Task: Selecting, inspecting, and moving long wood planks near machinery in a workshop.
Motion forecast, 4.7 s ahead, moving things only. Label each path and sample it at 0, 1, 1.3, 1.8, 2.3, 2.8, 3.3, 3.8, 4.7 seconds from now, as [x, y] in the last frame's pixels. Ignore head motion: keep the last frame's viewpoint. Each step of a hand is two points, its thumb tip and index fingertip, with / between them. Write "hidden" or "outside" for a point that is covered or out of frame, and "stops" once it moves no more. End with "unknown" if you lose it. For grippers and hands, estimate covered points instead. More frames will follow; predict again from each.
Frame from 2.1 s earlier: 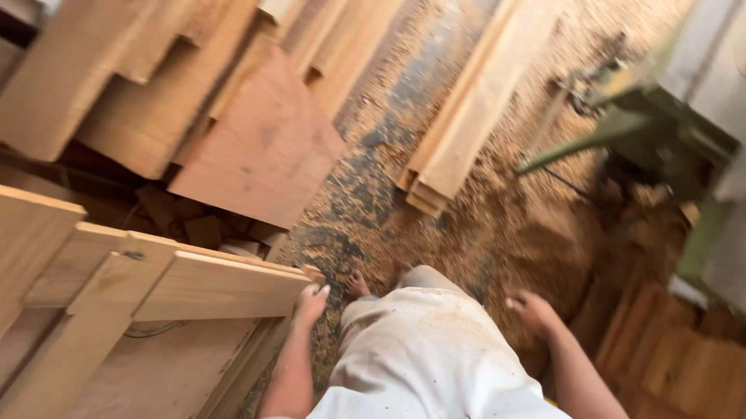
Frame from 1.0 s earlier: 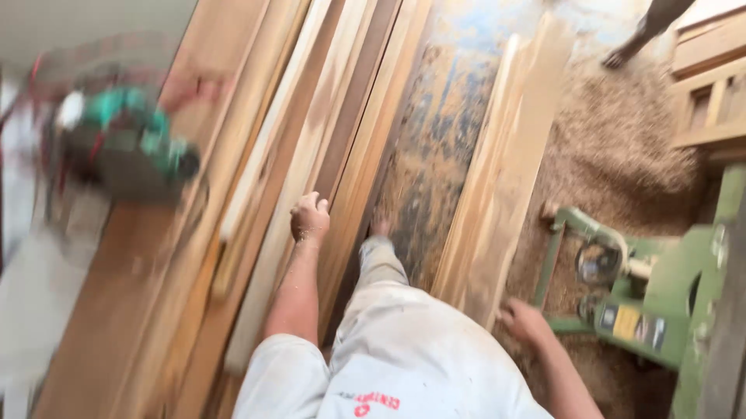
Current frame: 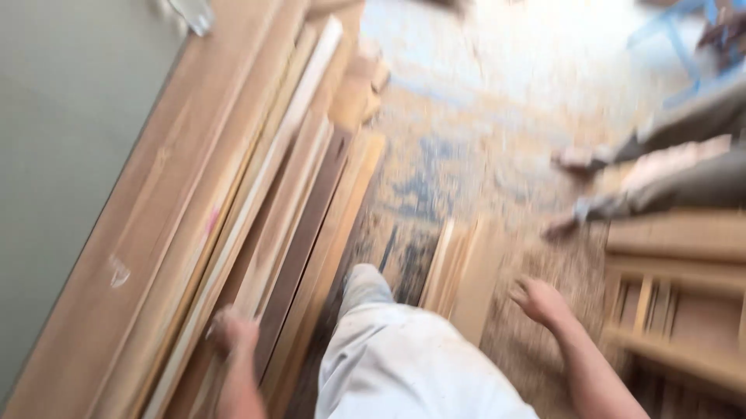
long brown wooden plank: [277, 221] [345, 150] [398, 102] [563, 2] outside outside outside [490, 63] [491, 146]
left hand: [260, 314]/[236, 311] [393, 122]/[384, 151] [454, 50]/[442, 65] outside/[539, 15] outside outside outside [511, 7]/[481, 30] [588, 6]/[587, 47]
right hand: [508, 296]/[516, 282] [423, 18]/[396, 26] outside/[448, 21] outside outside outside outside outside/[510, 12] [443, 158]/[459, 161]

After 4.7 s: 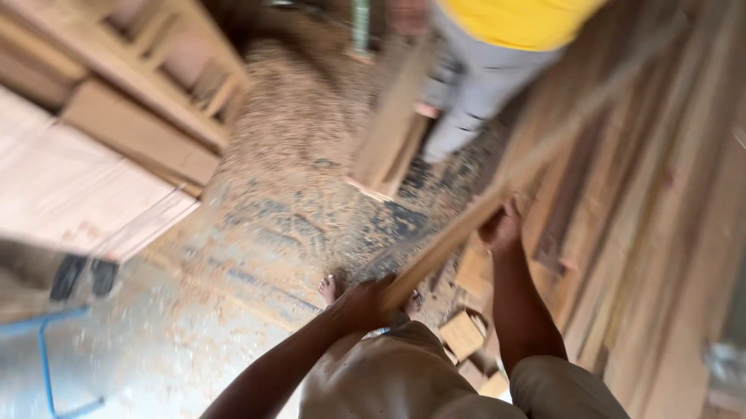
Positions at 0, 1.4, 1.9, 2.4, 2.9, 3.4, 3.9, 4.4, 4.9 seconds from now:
long brown wooden plank: [519, 175] [146, 111] [126, 81] [87, 71] [74, 50] [91, 38] [156, 59] hidden hidden
right hand: [515, 195]/[491, 197] [170, 133]/[183, 147] [160, 112]/[167, 125] [188, 122]/[198, 137] [228, 139]/[236, 148] [256, 181]/[269, 192] [308, 264]/[324, 268] [405, 316]/[416, 323] [510, 325]/[524, 334]

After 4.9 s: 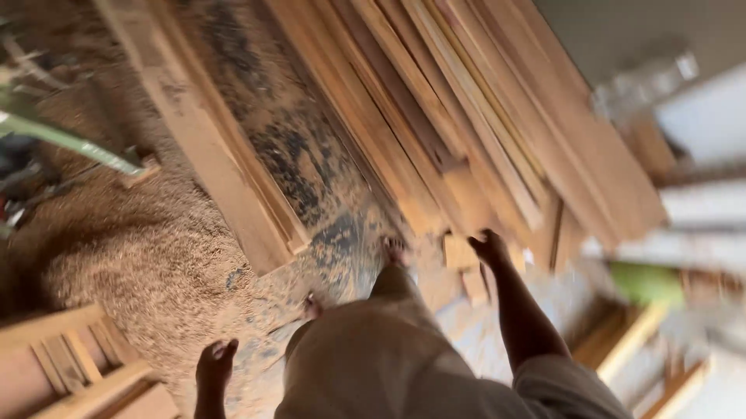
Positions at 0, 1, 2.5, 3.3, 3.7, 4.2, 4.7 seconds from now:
left hand: [240, 340]/[222, 343] [316, 308]/[294, 312] [324, 309]/[309, 309] [318, 312]/[302, 314] [276, 296]/[261, 292] [288, 333]/[275, 326] [281, 347]/[267, 345]
right hand: [468, 237]/[483, 228] [512, 192]/[521, 181] [513, 207]/[526, 193] [486, 228]/[499, 215] [439, 338]/[450, 330] [444, 343]/[455, 337] [439, 329]/[450, 317]

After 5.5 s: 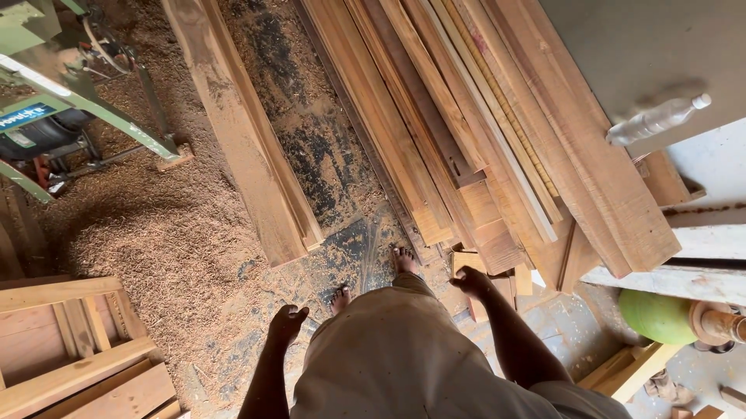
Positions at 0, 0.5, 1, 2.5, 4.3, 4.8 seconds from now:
left hand: [308, 308]/[294, 308] [302, 326]/[289, 326] [294, 339]/[281, 342] [298, 340]/[286, 341] [393, 255]/[386, 266] [405, 282]/[436, 290]
right hand: [449, 280]/[458, 274] [448, 293]/[457, 286] [506, 217]/[485, 218] [524, 239]/[495, 233] unknown

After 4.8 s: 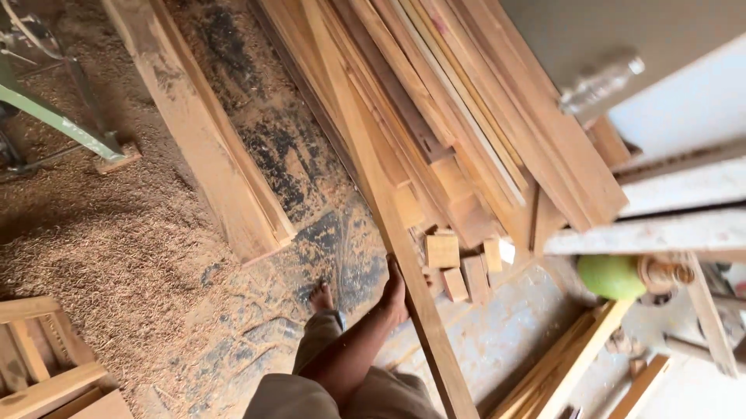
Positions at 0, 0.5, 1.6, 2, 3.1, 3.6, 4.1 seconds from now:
long yellowish wooden plank: [382, 204] [510, 336] outside outside [537, 416] [500, 396] [457, 387]
left hand: [388, 258]/[418, 265] [504, 363]/[517, 364] outside outside outside [507, 367]/[501, 365] outside

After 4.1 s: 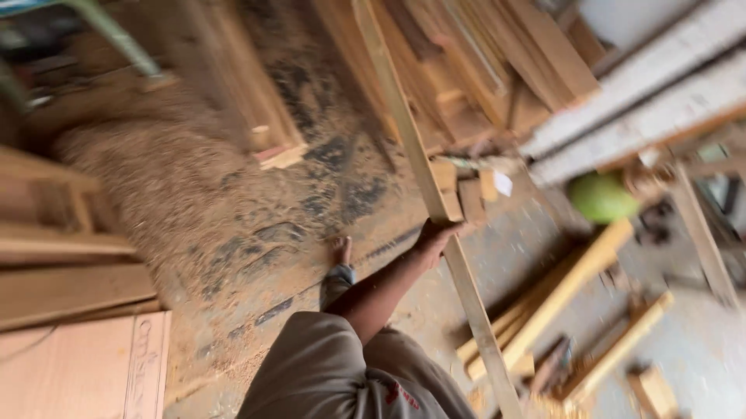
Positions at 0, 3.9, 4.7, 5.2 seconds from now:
long yellowish wooden plank: [434, 204] [27, 185] [33, 189] [36, 190]
right hand: [490, 401]/[494, 387] [3, 172]/[31, 188] [115, 151]/[135, 160] [127, 140]/[141, 150]

